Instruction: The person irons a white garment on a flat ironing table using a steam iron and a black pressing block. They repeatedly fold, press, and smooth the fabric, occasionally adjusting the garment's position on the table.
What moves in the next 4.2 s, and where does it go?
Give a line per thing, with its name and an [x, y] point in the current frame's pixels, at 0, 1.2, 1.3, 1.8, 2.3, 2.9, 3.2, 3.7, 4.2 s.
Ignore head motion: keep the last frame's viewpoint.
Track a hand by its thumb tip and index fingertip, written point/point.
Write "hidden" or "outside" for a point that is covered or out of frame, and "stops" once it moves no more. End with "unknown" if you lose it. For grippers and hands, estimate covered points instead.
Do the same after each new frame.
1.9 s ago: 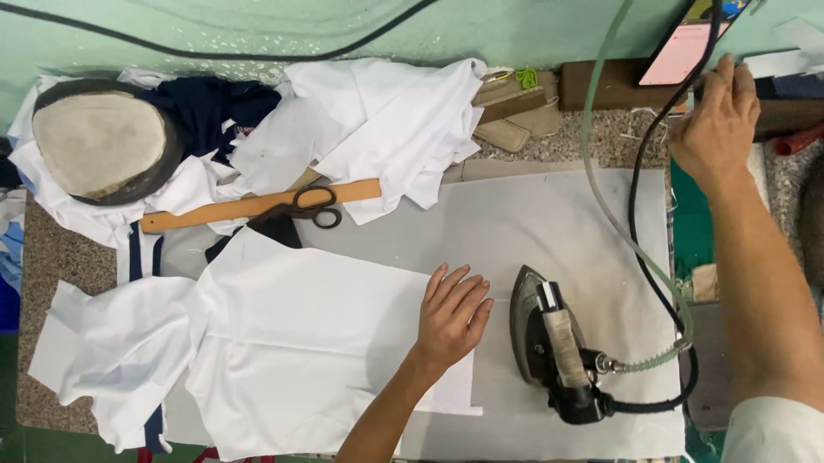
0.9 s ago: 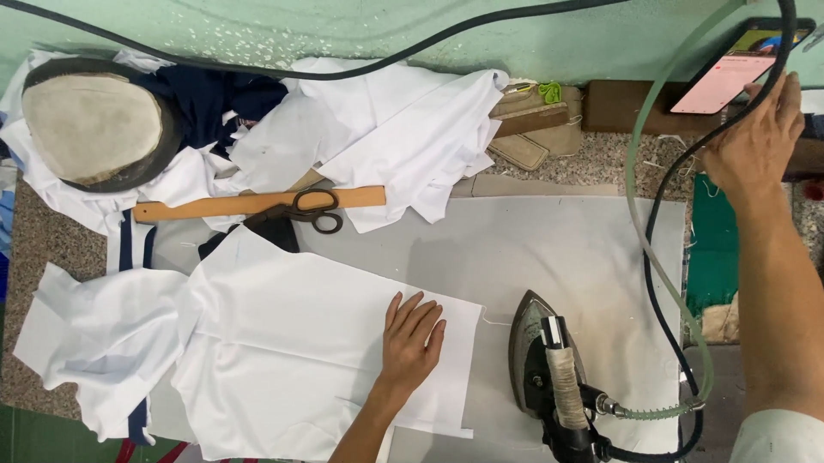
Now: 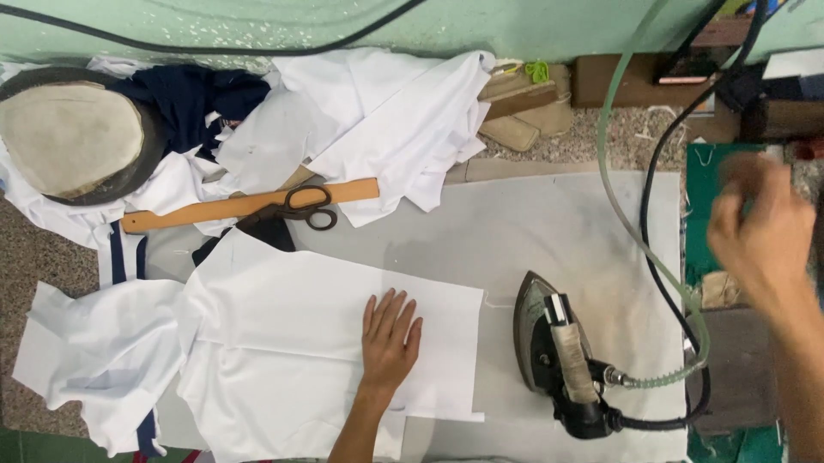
steam iron: [564, 356] [363, 356] [381, 355] [534, 390] [540, 396] [473, 398] [415, 406] [446, 435] [426, 432]
white garment: [315, 347] [307, 342] [311, 338] [318, 339] [310, 362] [295, 374] [292, 366] stops
left hand: [418, 316]/[415, 304] [292, 369]/[261, 344] [291, 369]/[262, 344] [289, 370]/[260, 346] [334, 401]/[316, 371] outside [393, 429]/[378, 398] [326, 394]/[317, 361] [297, 376]/[281, 337]
right hand: [739, 190]/[741, 166] [331, 360]/[339, 346] [351, 358]/[360, 347] [514, 375]/[539, 366] [565, 444]/[561, 403] [458, 385]/[483, 357] [392, 393]/[419, 370] [430, 423]/[465, 413] [408, 418]/[444, 409]

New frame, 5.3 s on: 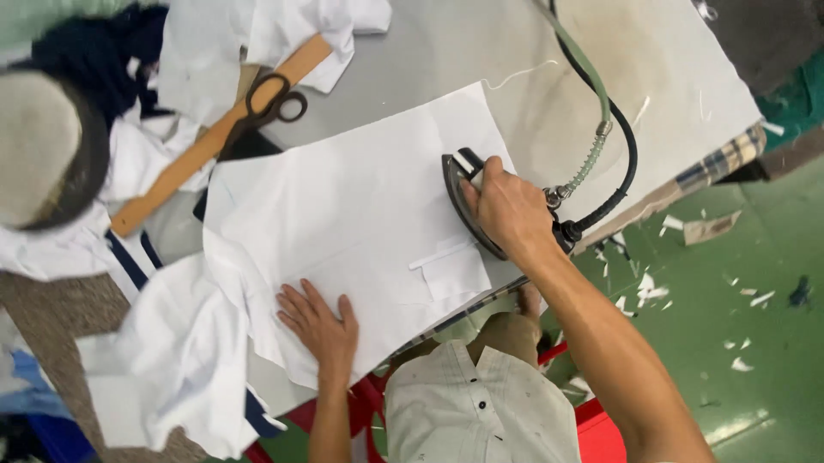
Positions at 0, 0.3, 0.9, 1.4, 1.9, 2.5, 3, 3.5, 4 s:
steam iron: [492, 203] [506, 232] [505, 234] [507, 237] [532, 210] [541, 199] [588, 146] [542, 116] [467, 190]
black pressing block: [245, 148] [245, 148] [245, 148] [245, 148] [241, 170] [408, 211] [494, 201] [366, 252] [335, 280]
white garment: [345, 231] [348, 231] [352, 236] [377, 246] stops
left hand: [343, 299]/[303, 280] [405, 255]/[383, 217] [225, 181]/[220, 168] [261, 196]/[261, 184] [260, 188]/[222, 154] [412, 237]/[411, 197] [501, 229]/[514, 194] [388, 253]/[360, 234] [357, 275]/[327, 266]
right hand: [464, 188]/[492, 186] [487, 208]/[514, 217] [497, 213]/[525, 203] [490, 214]/[521, 211] [522, 175]/[549, 190] [532, 164]/[560, 179] [574, 101]/[610, 110] [500, 143]/[527, 115] [439, 223]/[446, 195]

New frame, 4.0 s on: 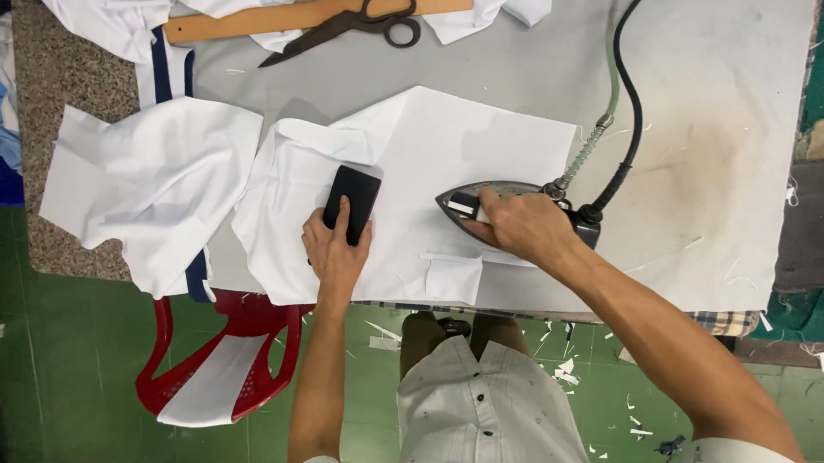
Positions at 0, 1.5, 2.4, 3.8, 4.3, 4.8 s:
steam iron: [512, 216] [626, 204] [431, 252] [394, 281] [439, 285] [508, 276]
white garment: [393, 206] [409, 219] [408, 204] [426, 175] [420, 191] [404, 195]
left hand: [366, 220]/[347, 196] [547, 294]/[502, 268] [593, 294]/[562, 271] [611, 272]/[602, 264] [612, 277]/[571, 256] [595, 345]/[586, 333]
right hand: [471, 228]/[492, 208] [667, 225]/[661, 209] [401, 274]/[392, 244] [359, 314]/[371, 282] [408, 309]/[420, 283] [477, 287]/[494, 263]

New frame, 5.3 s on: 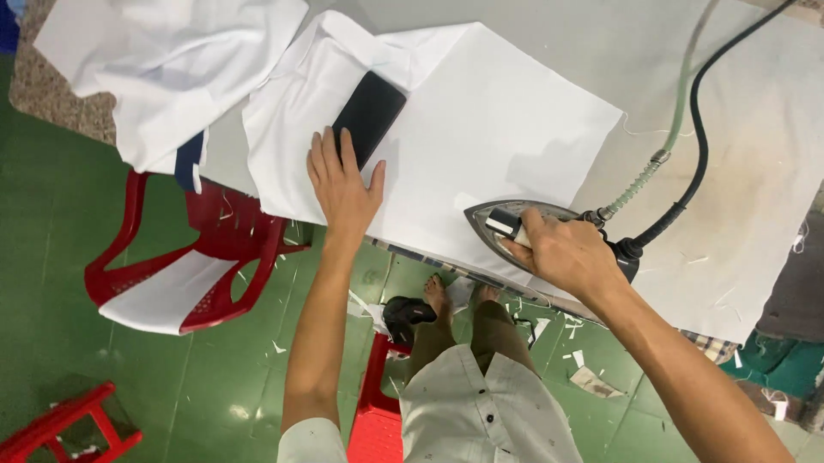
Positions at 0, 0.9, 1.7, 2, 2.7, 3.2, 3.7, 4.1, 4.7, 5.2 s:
steam iron: [546, 242] [495, 225] [546, 235] [535, 247] [558, 247] [568, 246] [586, 246] [657, 223] [712, 178] [678, 196]
black pressing block: [363, 125] [391, 162] [445, 199] [446, 198] [450, 199] [451, 198] [466, 205] [531, 232] [547, 239] [547, 240]
left hand: [378, 159]/[348, 134] [383, 190]/[400, 146] [430, 222]/[463, 194] [435, 221]/[466, 195] [441, 222]/[475, 194] [440, 223]/[475, 194] [456, 232]/[486, 205] [524, 261]/[552, 234] [545, 265]/[570, 237] [544, 265]/[573, 237]
right hand: [508, 244]/[530, 229] [482, 187]/[508, 196] [558, 205]/[564, 235] [550, 219]/[557, 250] [575, 218]/[584, 249] [587, 218]/[598, 249] [609, 214]/[621, 246] [672, 180]/[695, 209] [709, 219]/[744, 179] [681, 167]/[713, 172]

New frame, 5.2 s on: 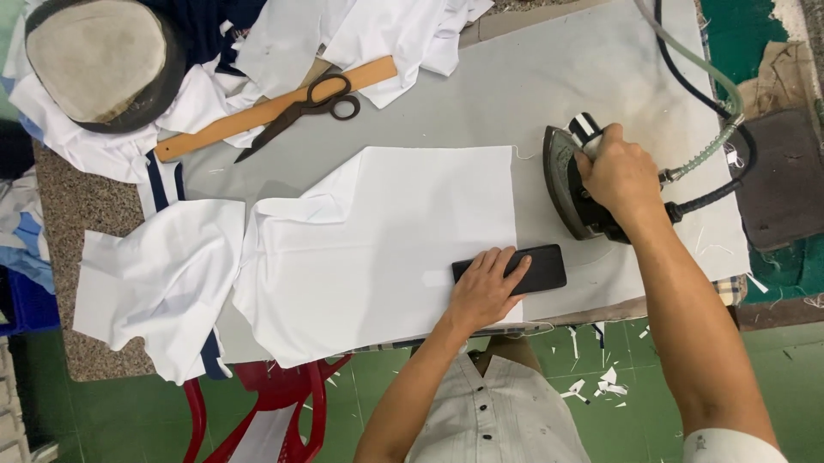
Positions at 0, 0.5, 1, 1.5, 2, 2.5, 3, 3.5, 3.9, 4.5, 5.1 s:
steam iron: [595, 180] [608, 230] [604, 222] [600, 191] [610, 194] [610, 194] [610, 194] [603, 187] [609, 193] [330, 308] [262, 308]
black pressing block: [510, 273] [433, 267] [485, 184] [491, 86] stops
white garment: [377, 255] [377, 255] [377, 255] [376, 248] [390, 235] [396, 238] [396, 227] [386, 232] stops
left hand: [522, 292]/[529, 259] [446, 288]/[453, 255] [497, 208]/[509, 176] [435, 205]/[430, 177] [348, 248]/[326, 227] [312, 333]/[297, 307] [337, 245]/[317, 220] [529, 290]/[495, 249] [502, 331]/[497, 307] [242, 311]/[225, 302] [227, 324]/[227, 327]
right hand: [580, 160]/[608, 149] [591, 212]/[619, 204] [588, 204]/[616, 199] [582, 168]/[612, 153] [472, 215]/[494, 171] [517, 302]/[528, 281] [487, 262]/[494, 223] [637, 218]/[638, 185] [574, 182]/[599, 147] [289, 318]/[312, 295] [225, 311]/[252, 296]

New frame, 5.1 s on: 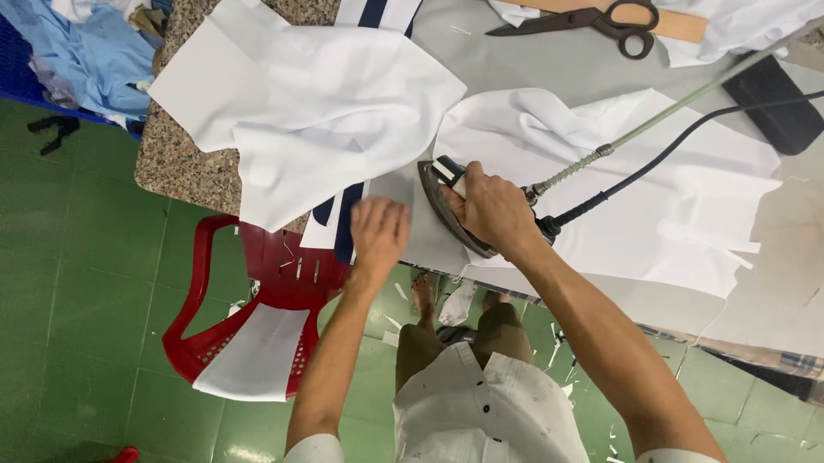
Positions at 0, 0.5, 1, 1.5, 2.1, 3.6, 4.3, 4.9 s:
steam iron: [474, 208] [483, 245] [533, 258] [715, 281] outside outside outside [745, 214]
white garment: [599, 193] [599, 193] [599, 193] [601, 180] [621, 184] [577, 180] [540, 185] [541, 176]
left hand: [409, 209]/[402, 213] [410, 280]/[409, 279] [431, 272]/[422, 258] [516, 220]/[491, 188] [510, 249]/[500, 228] [514, 235]/[508, 196] [669, 322]/[655, 280] [716, 318]/[696, 282]
right hand: [446, 194]/[474, 191] [448, 241]/[474, 233] [494, 270]/[514, 253] [682, 286]/[699, 271] outside [736, 295]/[771, 273] outside [709, 233]/[697, 193]

